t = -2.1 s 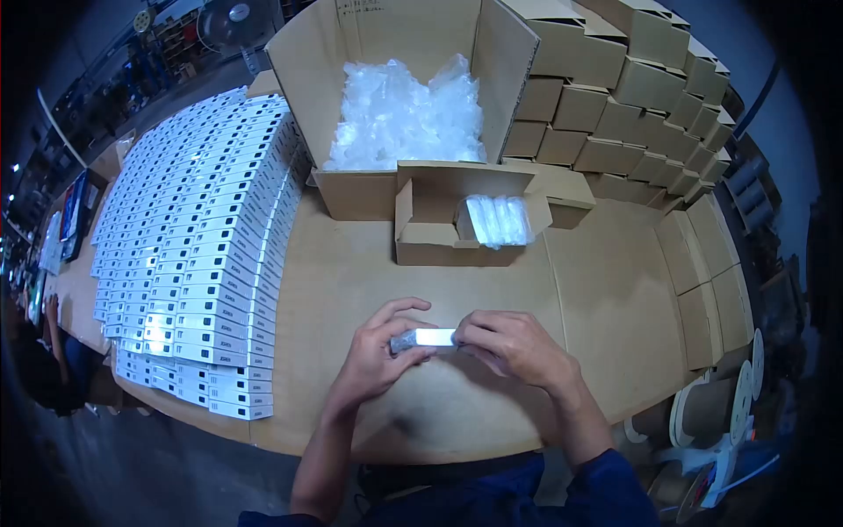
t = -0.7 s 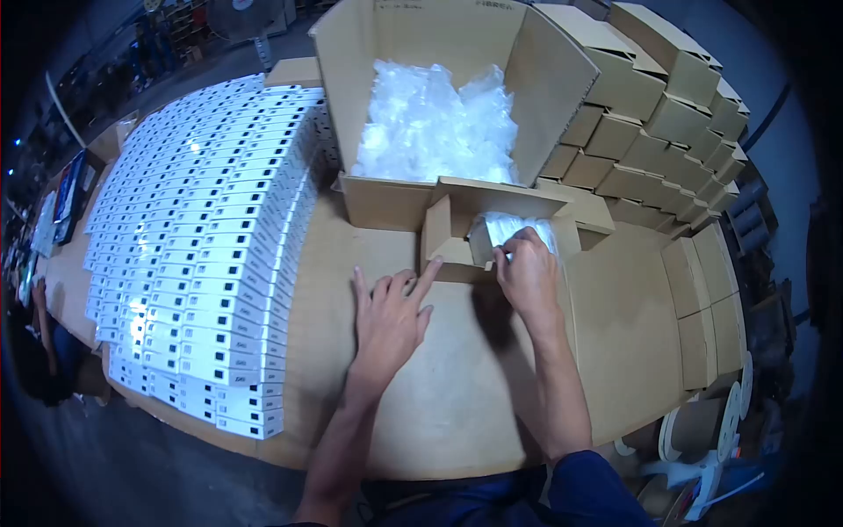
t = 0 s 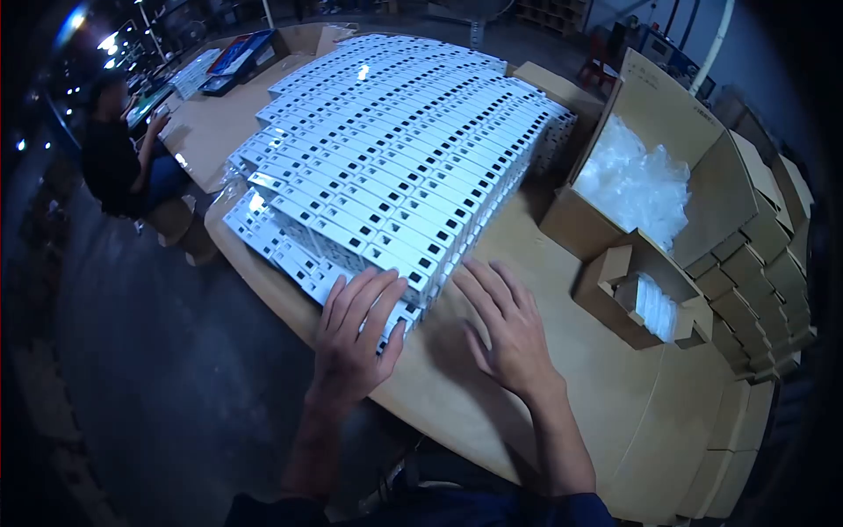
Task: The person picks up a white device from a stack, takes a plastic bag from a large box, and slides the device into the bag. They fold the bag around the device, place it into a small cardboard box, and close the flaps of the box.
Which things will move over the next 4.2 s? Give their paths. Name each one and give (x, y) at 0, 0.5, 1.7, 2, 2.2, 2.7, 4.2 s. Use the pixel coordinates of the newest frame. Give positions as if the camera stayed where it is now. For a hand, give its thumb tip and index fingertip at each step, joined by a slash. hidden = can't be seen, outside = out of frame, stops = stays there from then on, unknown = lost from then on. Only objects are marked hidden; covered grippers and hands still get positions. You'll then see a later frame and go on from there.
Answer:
white square device: (400, 273) (389, 293) (689, 182) (674, 154) (691, 151) (716, 146) (613, 386)
clear plastic bag: hidden hidden (648, 160) (663, 138) (664, 139) (698, 143) (614, 373)
left hand: (396, 325)/(400, 283) (379, 313)/(390, 283) (649, 161)/(646, 149) (653, 130)/(653, 127) (643, 122)/(648, 115) (702, 118)/(693, 117) (635, 379)/(623, 380)
right hand: (470, 326)/(459, 278) (451, 310)/(430, 268) (669, 189)/(680, 178) (670, 155)/(669, 157) (687, 147)/(685, 149) (710, 147)/(709, 153) (612, 406)/(616, 403)

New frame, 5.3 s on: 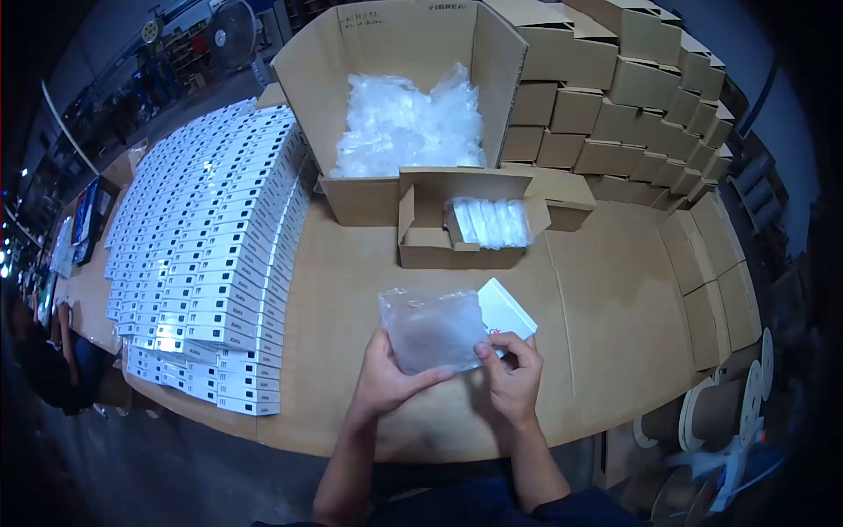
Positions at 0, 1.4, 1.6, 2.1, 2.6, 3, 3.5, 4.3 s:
white square device: (504, 316) (464, 328) (473, 318) (443, 332) (430, 331) (433, 352) stops
clear plastic bag: (432, 331) (449, 368) (449, 364) (441, 370) (427, 364) (433, 351) stops
left hand: (443, 366)/(413, 309) (454, 380)/(442, 348) (451, 381)/(439, 348) (421, 354)/(424, 329) (386, 345)/(406, 326) (387, 343)/(407, 322) (424, 354)/(430, 334) (394, 332)/(407, 330)
right hand: (473, 349)/(480, 345) (481, 317)/(493, 293) (485, 308)/(494, 287) (458, 310)/(463, 293) (466, 336)/(460, 333) (473, 333)/(465, 322) (451, 354)/(449, 335) (448, 364)/(446, 339)

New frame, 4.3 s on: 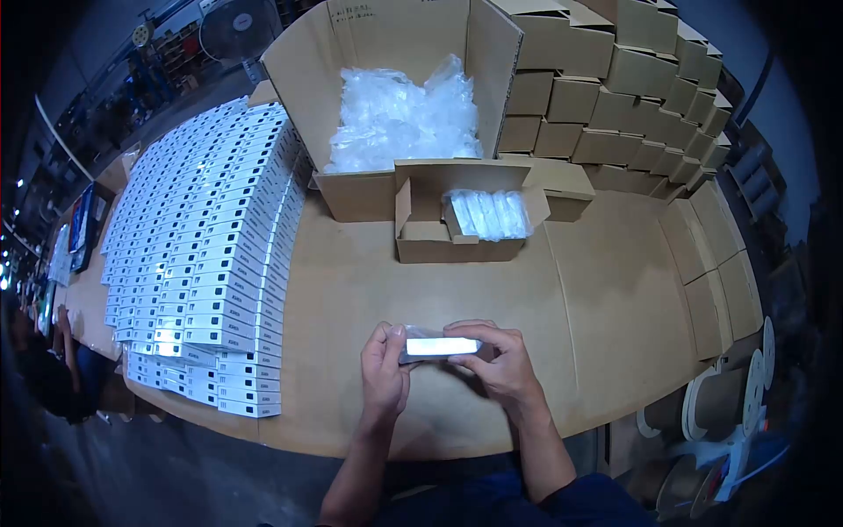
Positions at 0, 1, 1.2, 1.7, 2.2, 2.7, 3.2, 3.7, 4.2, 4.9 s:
white square device: (440, 347) (420, 322) (462, 220) (445, 204) (445, 214) stops
clear plastic bag: (436, 345) (416, 322) (457, 218) (445, 204) (445, 214) stops
white square device: (252, 339) (252, 339) (252, 339) (252, 339) (252, 339) (252, 339) (236, 331) (263, 355) (337, 321) (422, 103)
left hand: (393, 329)/(407, 326) (409, 342)/(409, 303) (400, 303)/(386, 247) (401, 289)/(400, 239) (400, 292)/(397, 240) (351, 367)/(323, 318) (224, 367)/(194, 341) (228, 389)/(214, 370) (303, 366)/(296, 358) (374, 118)/(378, 106)
right hand: (450, 359)/(447, 334) (451, 335)/(441, 325) (472, 248)/(478, 241) (449, 224)/(458, 222) (455, 230)/(459, 228) (400, 272)/(402, 220) (257, 343)/(212, 321) (260, 344)/(212, 312) (313, 350)/(297, 305) (397, 123)/(406, 105)

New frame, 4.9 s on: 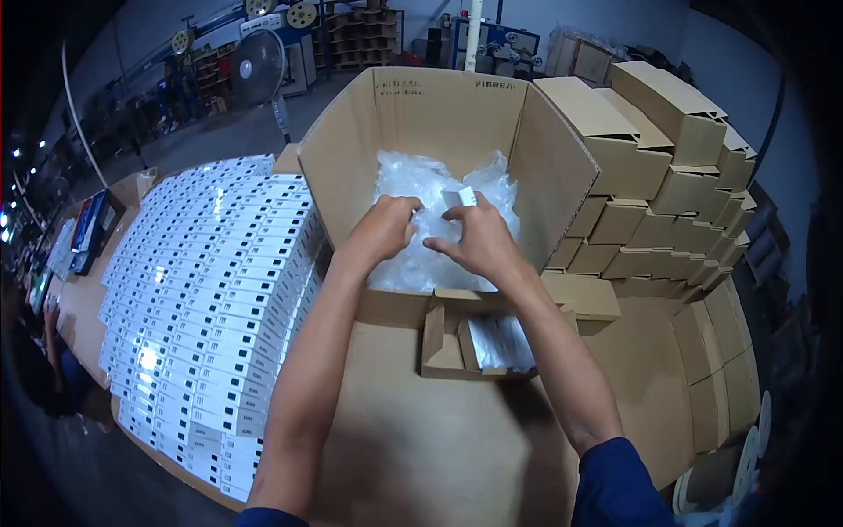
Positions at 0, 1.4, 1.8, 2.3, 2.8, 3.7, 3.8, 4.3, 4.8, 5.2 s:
white square device: (460, 202) (474, 362) (480, 431) (490, 416) (483, 423) (504, 431) (502, 433) (540, 407) (484, 445) (499, 433)
clear plastic bag: (424, 224) (462, 428) (451, 459) (460, 464) (462, 469) (470, 452) (468, 452) (474, 476) (463, 483) (469, 479)
left hand: (413, 224)/(417, 209) (413, 401)/(423, 397) (399, 431)/(397, 417) (444, 468)/(439, 452) (466, 470)/(454, 454) (475, 482)/(449, 431) (484, 482)/(457, 434) (468, 496)/(456, 465) (465, 494)/(450, 460) (463, 493)/(449, 460)
right hand: (439, 238)/(450, 217) (466, 434)/(458, 422) (472, 480)/(468, 479) (478, 472)/(480, 463) (475, 475)/(478, 465) (501, 470)/(494, 456) (498, 474)/(491, 460) (564, 451)/(592, 431) (504, 467)/(529, 454) (521, 458)/(540, 442)

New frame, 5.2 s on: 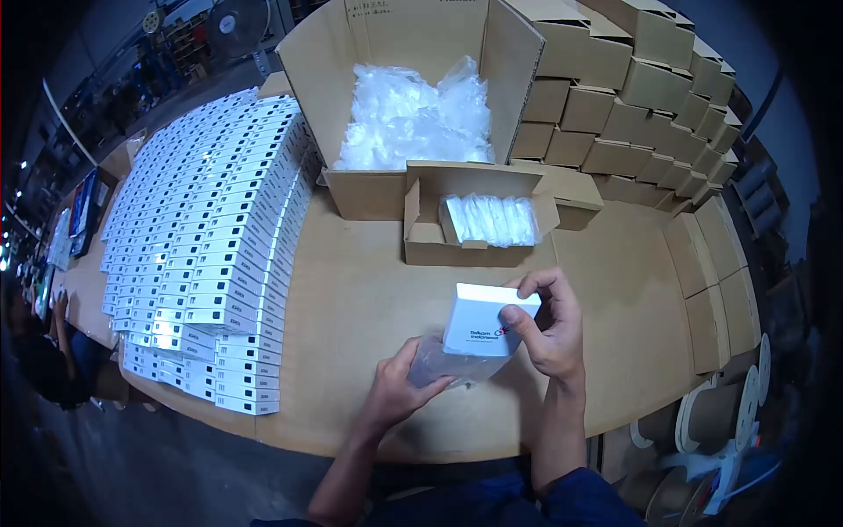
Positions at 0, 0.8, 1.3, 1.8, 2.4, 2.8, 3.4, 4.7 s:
white square device: (489, 321) (444, 333) (446, 346) (444, 346) (442, 347) (453, 343) (439, 338) (442, 214)
clear plastic bag: (457, 361) (439, 362) (446, 346) (442, 346) (440, 341) (443, 342) (434, 339) (442, 214)
left hand: (452, 378)/(435, 339) (408, 348)/(421, 331) (401, 341)/(424, 319) (430, 345)/(427, 313) (407, 331)/(424, 332) (421, 340)/(415, 307) (430, 350)/(431, 336) (397, 286)/(407, 238)
right hand: (501, 311)/(520, 296) (484, 307)/(479, 300) (486, 334)/(480, 328) (459, 352)/(462, 329) (458, 365)/(450, 345) (464, 354)/(463, 331) (465, 351)/(463, 330) (447, 231)/(454, 233)

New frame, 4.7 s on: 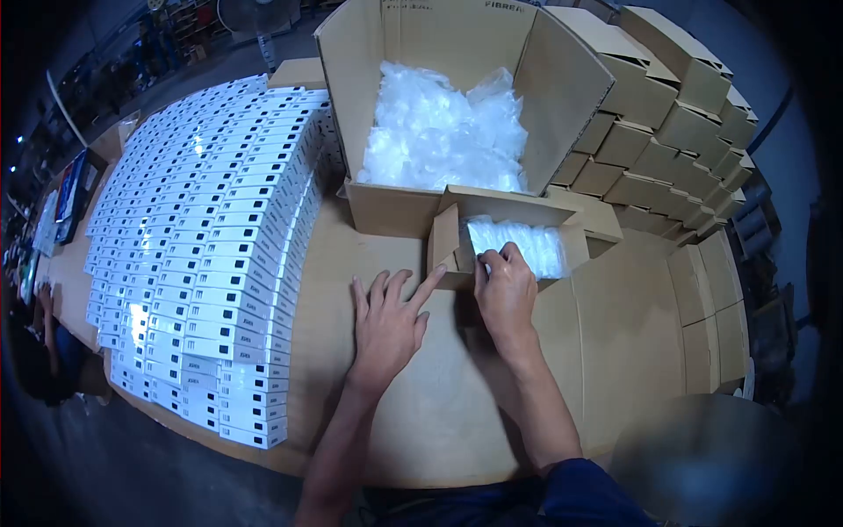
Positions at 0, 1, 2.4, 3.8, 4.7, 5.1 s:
white square device: (261, 353) (215, 344) (471, 236) (529, 87) (531, 351) (533, 362)
clear plastic bag: hidden hidden hidden (488, 99) (493, 379) (512, 395)
left hand: (422, 315)/(439, 267) (239, 404)/(202, 372) (412, 246)/(408, 217) (470, 98)/(464, 106) (451, 385)/(435, 371) (514, 402)/(508, 395)
right hand: (480, 261)/(486, 263) (276, 370)/(218, 335) (483, 257)/(464, 251) (530, 92)/(528, 103) (516, 396)/(527, 392) (520, 404)/(530, 397)

